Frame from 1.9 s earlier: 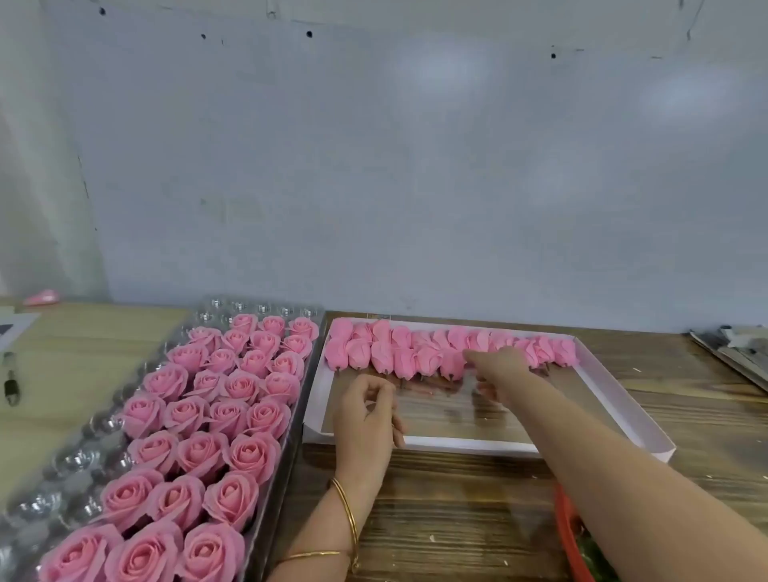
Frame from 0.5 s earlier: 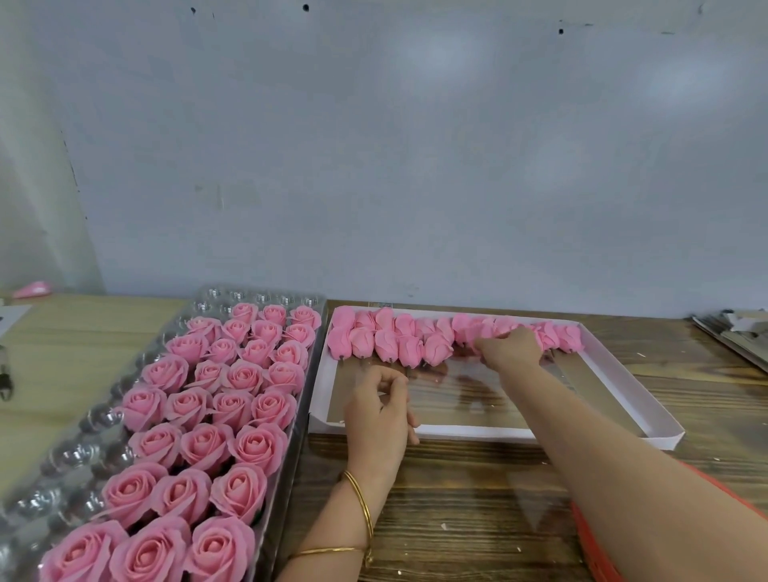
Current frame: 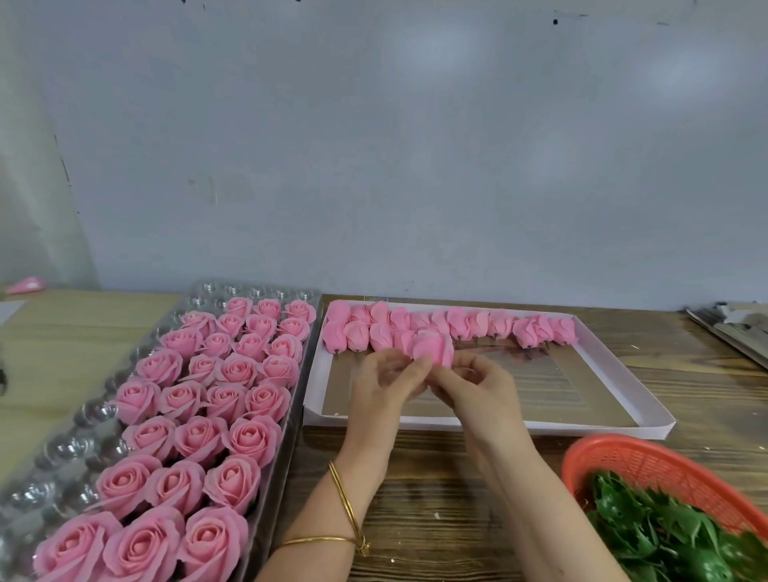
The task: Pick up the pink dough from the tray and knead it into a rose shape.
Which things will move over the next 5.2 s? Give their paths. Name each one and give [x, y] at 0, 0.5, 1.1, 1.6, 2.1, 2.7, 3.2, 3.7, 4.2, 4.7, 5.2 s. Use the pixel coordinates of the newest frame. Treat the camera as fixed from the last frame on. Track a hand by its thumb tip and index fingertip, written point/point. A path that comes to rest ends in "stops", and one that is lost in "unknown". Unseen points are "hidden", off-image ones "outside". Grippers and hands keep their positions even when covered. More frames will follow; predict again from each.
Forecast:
pink rose bud: [432, 349] [402, 376] [410, 389] [405, 396] [398, 389] [405, 389] [403, 385] [404, 393] [406, 406] [401, 392] [403, 391]
left hand: [431, 358]/[413, 349] [455, 387]/[438, 370] [439, 387]/[436, 379] [442, 389]/[444, 384] [426, 370]/[417, 392] [452, 383]/[438, 378] [435, 367]/[434, 374] [437, 377]/[437, 389] [439, 386]/[433, 414] [430, 368]/[427, 397] [440, 380]/[433, 387]
right hand: [424, 367]/[432, 362] [405, 406]/[394, 375] [418, 375]/[409, 365] [404, 389]/[403, 373] [436, 416]/[412, 384] [409, 426]/[408, 375] [399, 424]/[406, 377] [424, 407]/[419, 364] [407, 397]/[408, 376] [426, 418]/[418, 392] [404, 435]/[415, 385]

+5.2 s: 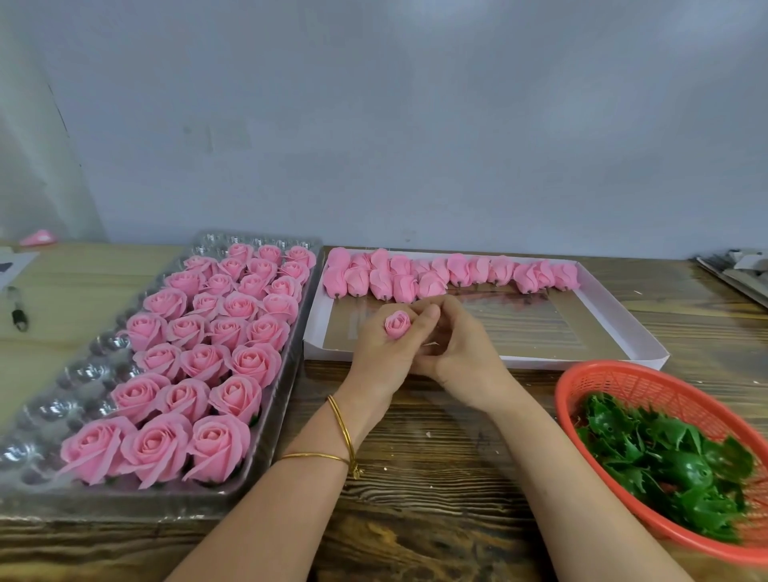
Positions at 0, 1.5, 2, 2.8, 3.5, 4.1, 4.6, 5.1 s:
left hand: [433, 311]/[427, 322] [429, 311]/[432, 318] [424, 311]/[433, 325] [416, 307]/[433, 323] [421, 297]/[431, 321] [424, 296]/[426, 331] stops
right hand: [397, 363]/[408, 316] [393, 354]/[409, 299] [406, 319]/[406, 311] [398, 315]/[399, 323] [385, 362]/[392, 330] [392, 362]/[396, 330] [394, 357]/[382, 329] [399, 358]/[392, 329]

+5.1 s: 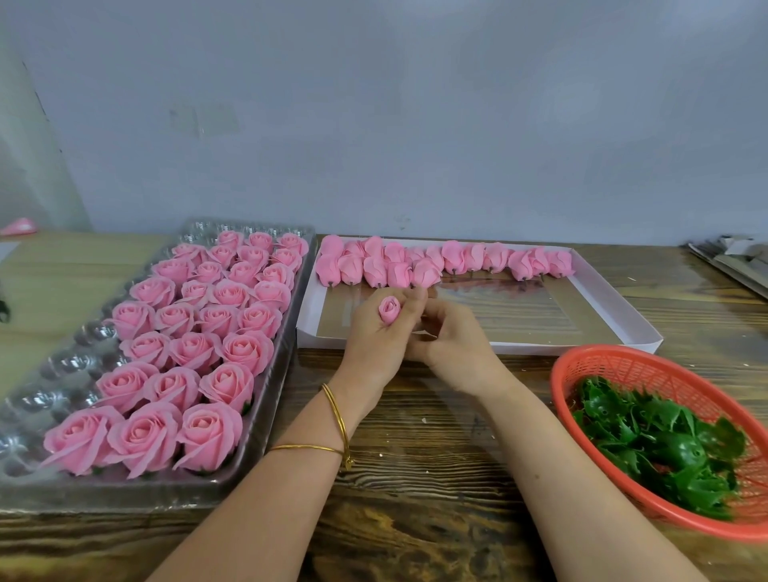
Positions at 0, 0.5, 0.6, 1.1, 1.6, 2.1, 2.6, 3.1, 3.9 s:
left hand: [423, 286]/[426, 304] [421, 290]/[416, 324] [423, 296]/[417, 325] [427, 302]/[438, 309] [421, 299]/[428, 314] [415, 281]/[417, 315] [427, 287]/[427, 319] [415, 278]/[423, 307] [419, 282]/[424, 306]
right hand: [394, 344]/[386, 315] [422, 307]/[409, 303] [418, 298]/[408, 301] [396, 313]/[398, 311] [398, 302]/[397, 304] [390, 350]/[394, 317] [393, 348]/[379, 320] [389, 345]/[387, 315] [389, 337]/[382, 312]

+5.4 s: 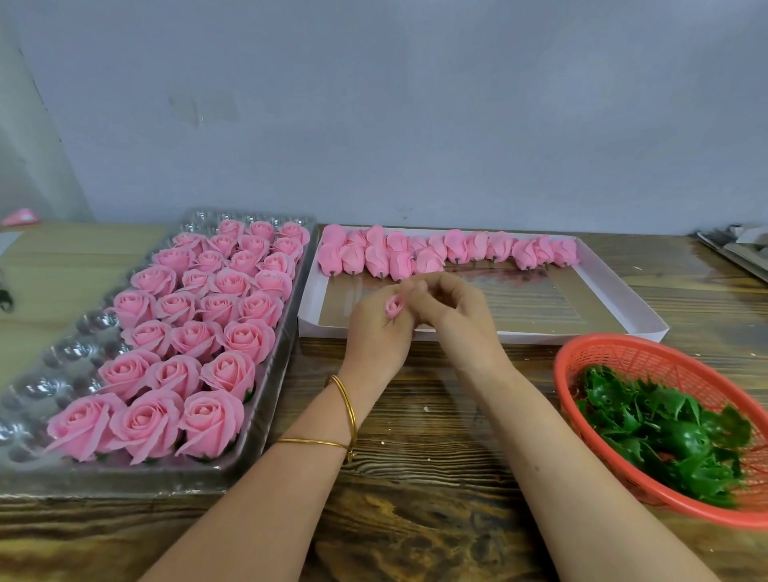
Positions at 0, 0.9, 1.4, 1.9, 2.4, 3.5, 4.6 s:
pink rose bud: [394, 306] [384, 301] [387, 302] [385, 301] [380, 292] [384, 297] [393, 304]
left hand: [417, 283]/[426, 305] [424, 270]/[417, 314] [406, 258]/[421, 300] [404, 261]/[413, 308] [417, 273]/[428, 290] [411, 273]/[418, 304] [427, 281]/[420, 324]
right hand: [403, 289]/[399, 290] [393, 330]/[395, 321] [384, 335]/[393, 311] [384, 332]/[386, 301] [390, 323]/[377, 299] [417, 296]/[412, 284] [424, 282]/[434, 286]

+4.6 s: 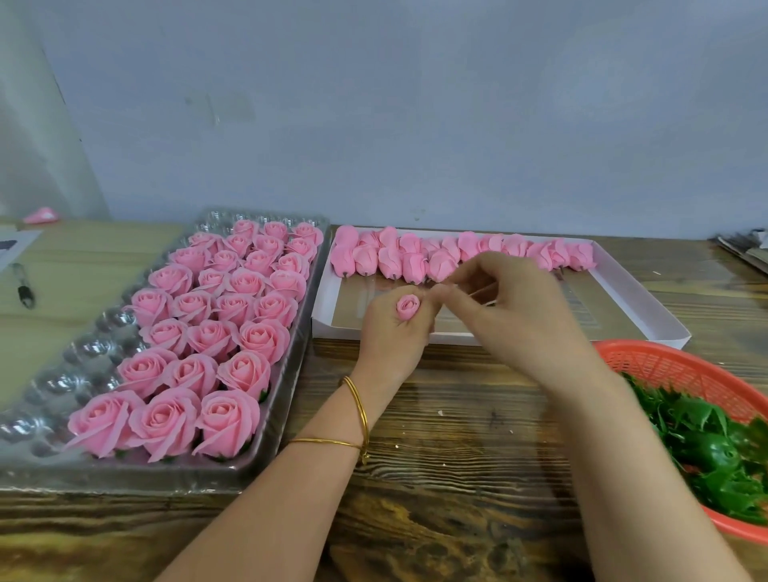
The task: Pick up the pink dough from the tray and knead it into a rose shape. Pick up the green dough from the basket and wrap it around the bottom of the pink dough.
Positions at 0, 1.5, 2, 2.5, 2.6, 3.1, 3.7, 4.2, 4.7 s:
pink rose bud: [408, 306] [399, 304] [399, 303] [399, 303] [399, 303] [396, 300] [389, 300] [399, 305] [399, 307]
green leafy calyx: hidden hidden hidden hidden hidden [530, 263] [444, 314] [423, 325] [415, 324]
left hand: [443, 283]/[436, 326] [429, 281]/[428, 317] [430, 282]/[428, 316] [428, 281]/[430, 314] [429, 281]/[429, 314] [424, 277]/[425, 311] [402, 262]/[420, 302] [401, 259]/[427, 293] [404, 261]/[438, 286]
right hand: [440, 285]/[451, 289] [611, 388]/[604, 382] [603, 372]/[616, 378] [594, 364]/[624, 356] [589, 346]/[620, 330] [504, 270]/[501, 241] [430, 330]/[431, 285] [404, 343]/[413, 286] [406, 343]/[412, 297]

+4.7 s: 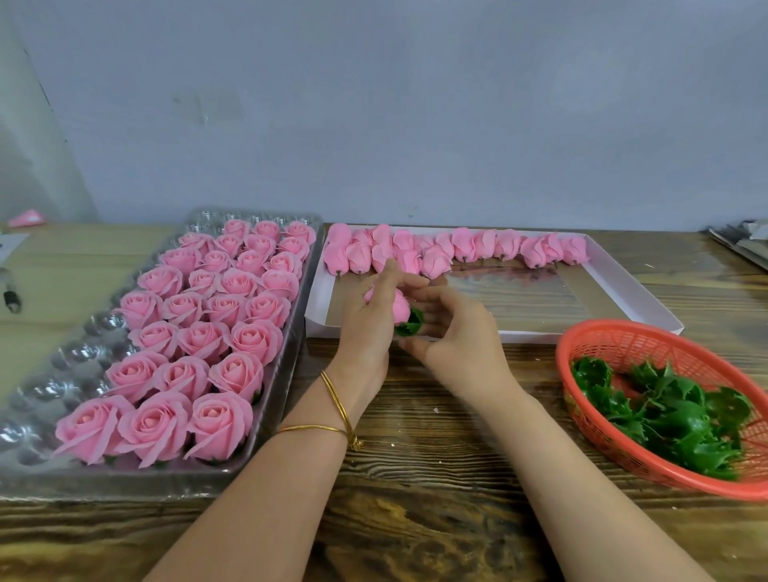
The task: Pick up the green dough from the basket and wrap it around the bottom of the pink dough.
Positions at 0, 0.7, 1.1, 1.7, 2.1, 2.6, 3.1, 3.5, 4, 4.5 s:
pink rose bud: [392, 305] [391, 303] [392, 302] [395, 303] [390, 304] [393, 307] [395, 313] [403, 316] [403, 315] [408, 297]
left hand: [397, 258]/[431, 283] [393, 255]/[428, 286] [395, 256]/[428, 287] [401, 258]/[435, 267] [402, 260]/[418, 303] [407, 262]/[432, 289] [419, 274]/[447, 283] [430, 286]/[455, 293] [436, 285]/[454, 293] [458, 315]/[447, 301]
right hand: [400, 340]/[406, 294] [415, 326]/[404, 302] [405, 320]/[402, 301] [404, 329]/[407, 302] [399, 332]/[407, 305] [401, 322]/[391, 309] [398, 342]/[393, 316] [396, 348]/[390, 315] [393, 346]/[392, 312] [403, 337]/[428, 297]

